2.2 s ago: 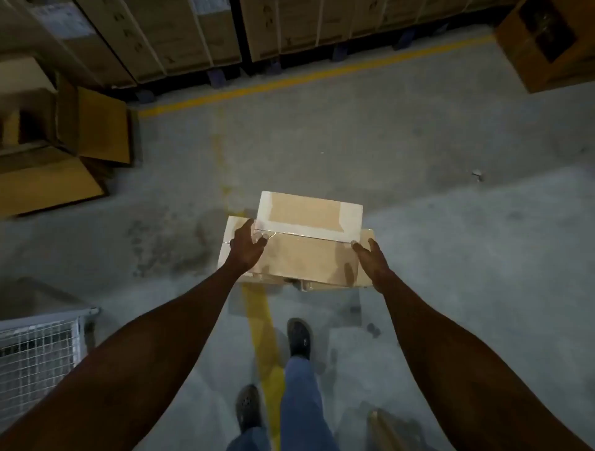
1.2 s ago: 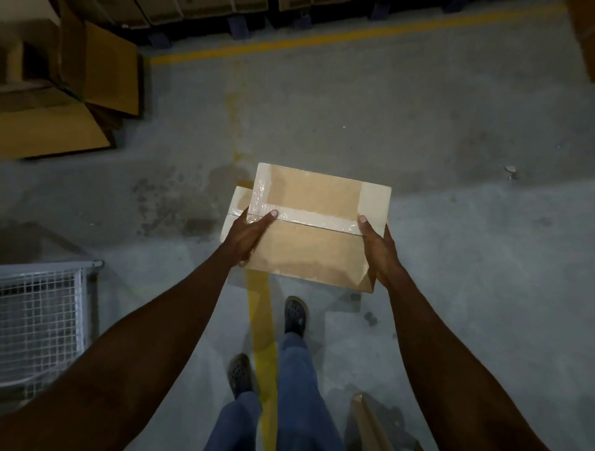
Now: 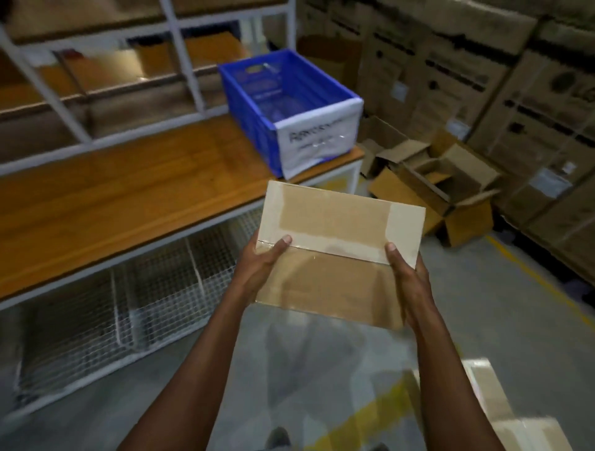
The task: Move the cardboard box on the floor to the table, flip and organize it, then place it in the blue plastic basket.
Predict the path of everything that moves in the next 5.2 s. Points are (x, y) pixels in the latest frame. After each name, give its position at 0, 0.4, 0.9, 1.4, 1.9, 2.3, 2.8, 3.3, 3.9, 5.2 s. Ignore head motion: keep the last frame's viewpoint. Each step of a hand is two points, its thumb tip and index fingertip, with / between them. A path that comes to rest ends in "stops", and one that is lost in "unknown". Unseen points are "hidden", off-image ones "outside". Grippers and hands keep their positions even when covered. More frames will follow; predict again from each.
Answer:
taped cardboard box with torn side: (337, 253) (241, 208) (185, 164) (161, 146) (164, 146) (165, 147) (166, 145) (164, 142) (162, 138) (151, 123)
left hand: (289, 236)/(281, 228) (185, 202)/(179, 204) (118, 156)/(127, 178) (103, 143)/(108, 149) (114, 140)/(121, 145) (135, 136)/(113, 121) (149, 127)/(138, 116) (153, 136)/(146, 128) (159, 147)/(149, 139) (114, 124)/(74, 107)
right hand: (391, 243)/(397, 237) (287, 179)/(295, 175) (223, 133)/(225, 139) (186, 112)/(199, 124) (189, 116)/(203, 124) (171, 119)/(179, 109) (170, 121)/(175, 112) (158, 129)/(163, 114) (172, 136)/(174, 129) (180, 107)/(182, 91)

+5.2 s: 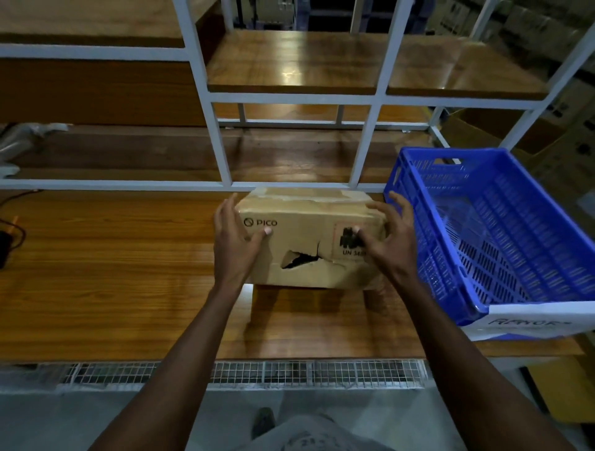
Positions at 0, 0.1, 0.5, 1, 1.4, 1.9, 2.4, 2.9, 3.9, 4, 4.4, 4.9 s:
taped cardboard box with torn side: (311, 239) (312, 237) (313, 218) (309, 222) (310, 222) (311, 224) (312, 224) (311, 224) (313, 245) (315, 245) (319, 245) (317, 250)
left hand: (268, 226)/(235, 194) (268, 216)/(240, 185) (281, 198)/(257, 173) (287, 201)/(302, 184) (296, 201)/(301, 193) (305, 211)/(301, 207) (308, 220)/(305, 204) (274, 243)/(288, 210) (268, 219)/(261, 187) (277, 221)/(266, 188) (305, 227)/(289, 200) (304, 225)/(288, 202)
right hand: (356, 229)/(367, 208) (360, 215)/(371, 198) (337, 201)/(347, 181) (326, 201)/(340, 179) (324, 204)/(314, 190) (315, 210)/(313, 204) (331, 222)/(332, 221) (335, 241)/(333, 214) (353, 223)/(363, 192) (354, 219)/(363, 194) (345, 218)/(353, 202) (329, 228)/(336, 208)

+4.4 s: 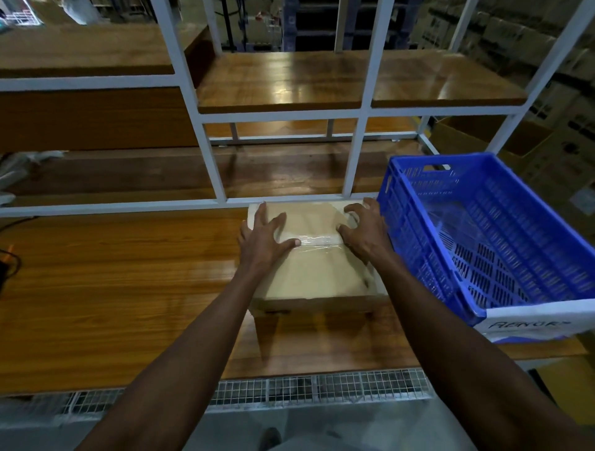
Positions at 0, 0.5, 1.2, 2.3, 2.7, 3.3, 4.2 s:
taped cardboard box with torn side: (314, 257) (312, 263) (315, 260) (315, 257) (314, 259) (317, 257) (310, 231)
left hand: (299, 240)/(283, 214) (298, 238)/(282, 216) (310, 250)/(297, 227) (317, 276)/(310, 254) (312, 291)/(301, 261) (290, 256)/(266, 228) (296, 209)/(287, 193)
right hand: (338, 229)/(345, 213) (324, 240)/(329, 220) (319, 249)/(324, 231) (326, 274)/(324, 254) (337, 296)/(340, 261) (356, 261)/(365, 223) (336, 204)/(346, 186)

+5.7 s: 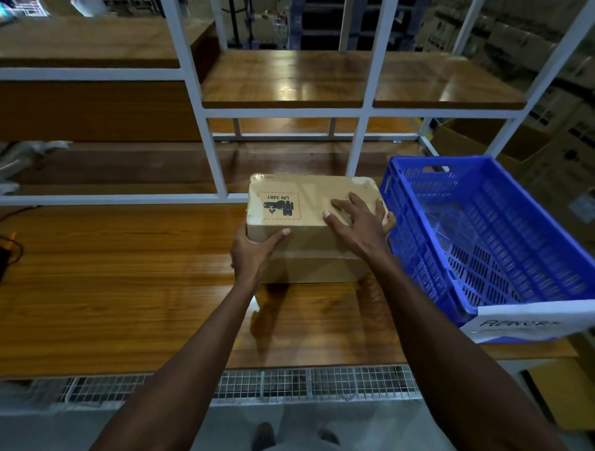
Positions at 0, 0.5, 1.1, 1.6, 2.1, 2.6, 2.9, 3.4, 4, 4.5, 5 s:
taped cardboard box with torn side: (314, 228) (292, 215) (323, 221) (322, 221) (322, 222) (322, 222) (320, 223) (320, 224) (301, 225) (313, 241) (309, 240)
left hand: (290, 226)/(259, 218) (305, 189)/(295, 172) (303, 189)/(299, 172) (310, 186)/(304, 169) (314, 190)/(305, 173) (305, 200)/(289, 175) (291, 216)/(269, 202) (288, 230)/(274, 215) (285, 211)/(281, 194) (304, 225)/(301, 217) (237, 215)/(234, 215)
right hand: (326, 214)/(332, 202) (358, 212)/(353, 207) (380, 180)/(376, 171) (325, 178)/(333, 165) (325, 197)/(328, 190) (331, 201)/(334, 190) (329, 207)/(342, 194) (332, 204)/(344, 190) (377, 222)/(361, 230) (397, 233)/(376, 238) (339, 222)/(348, 211)

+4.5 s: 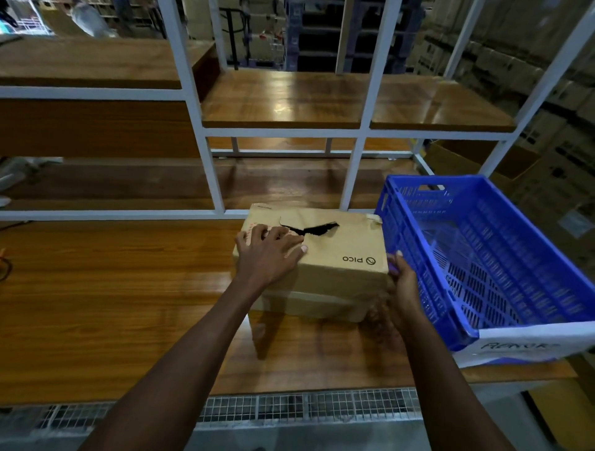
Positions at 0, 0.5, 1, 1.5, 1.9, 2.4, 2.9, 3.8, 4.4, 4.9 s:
taped cardboard box with torn side: (312, 261) (308, 260) (301, 241) (290, 244) (310, 250) (315, 252) (316, 254) (295, 245) (304, 250) (317, 247)
left hand: (303, 245)/(300, 236) (236, 235)/(233, 234) (226, 221)/(242, 212) (266, 208)/(260, 181) (300, 210)/(293, 188) (307, 215)/(301, 197) (289, 221)/(291, 204) (250, 213)/(258, 201) (224, 230)/(251, 243) (236, 262)/(269, 270)
right hand: (397, 254)/(375, 258) (339, 242)/(347, 231) (343, 234)/(349, 223) (349, 256)/(340, 255) (389, 210)/(380, 206) (323, 206)/(323, 196) (324, 217)/(332, 200) (353, 284)/(338, 301) (370, 240)/(380, 243) (368, 212)/(388, 204)

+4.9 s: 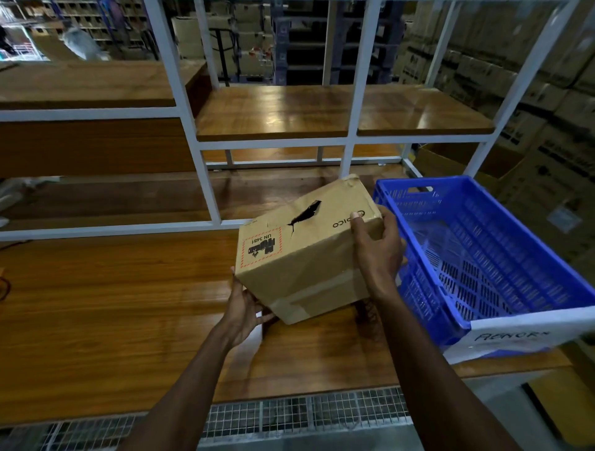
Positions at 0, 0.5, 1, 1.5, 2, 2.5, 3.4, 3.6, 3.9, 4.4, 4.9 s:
taped cardboard box with torn side: (311, 249) (304, 241) (280, 242) (287, 252) (306, 249) (356, 273) outside outside outside (507, 209) (474, 200)
left hand: (235, 268)/(266, 275) (219, 245)/(217, 229) (241, 218)/(245, 205) (214, 244)/(243, 238) (238, 242)/(262, 233) (263, 261)/(296, 243) outside outside outside (446, 190)/(463, 197) (426, 181)/(440, 183)
right hand: (358, 213)/(377, 205) (284, 221)/(307, 194) (334, 223)/(339, 206) (355, 235)/(332, 234) (374, 225)/(347, 226) (463, 232)/(410, 230) outside outside outside (572, 183)/(546, 188) (530, 174)/(506, 173)

